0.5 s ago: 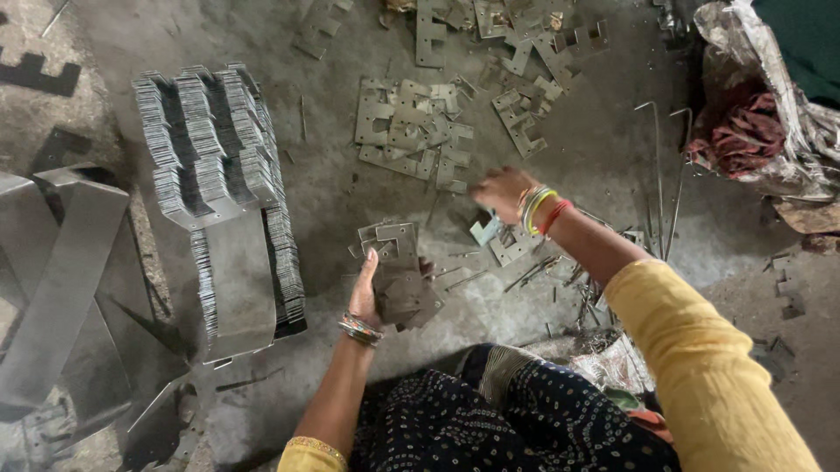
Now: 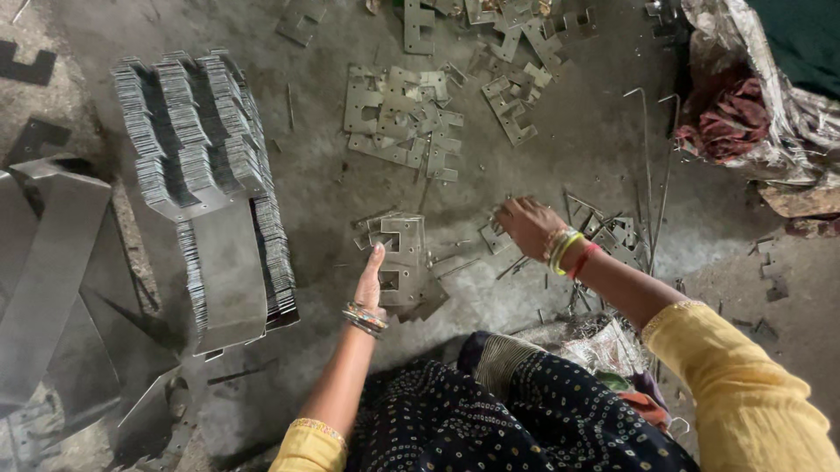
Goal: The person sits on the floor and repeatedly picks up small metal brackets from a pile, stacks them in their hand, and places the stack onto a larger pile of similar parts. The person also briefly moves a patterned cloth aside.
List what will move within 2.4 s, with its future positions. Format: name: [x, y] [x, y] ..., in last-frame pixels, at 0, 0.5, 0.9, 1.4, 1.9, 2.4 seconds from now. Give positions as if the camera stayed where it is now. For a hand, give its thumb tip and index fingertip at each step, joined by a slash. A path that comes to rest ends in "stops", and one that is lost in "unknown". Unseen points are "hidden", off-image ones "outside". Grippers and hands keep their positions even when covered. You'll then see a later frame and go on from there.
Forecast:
stack of E-shaped metal plates: [399, 265] [400, 266] [385, 267] [365, 266] [389, 275] [378, 275]
E-shaped metal plate: [442, 146] [442, 146] [442, 146] [452, 106] [457, 129] [457, 129]
small shiny notched metal piece: hidden hidden hidden hidden [438, 205] [444, 189]
left hand: [377, 246]/[390, 244] [380, 252]/[395, 245] [361, 255]/[381, 249] [340, 255]/[357, 248] [347, 247]/[365, 238] [366, 259]/[381, 256]
right hand: [500, 228]/[492, 207] [523, 191]/[509, 174] [445, 174]/[433, 141] [442, 146]/[411, 129] [437, 213]/[434, 182] [470, 208]/[459, 184]

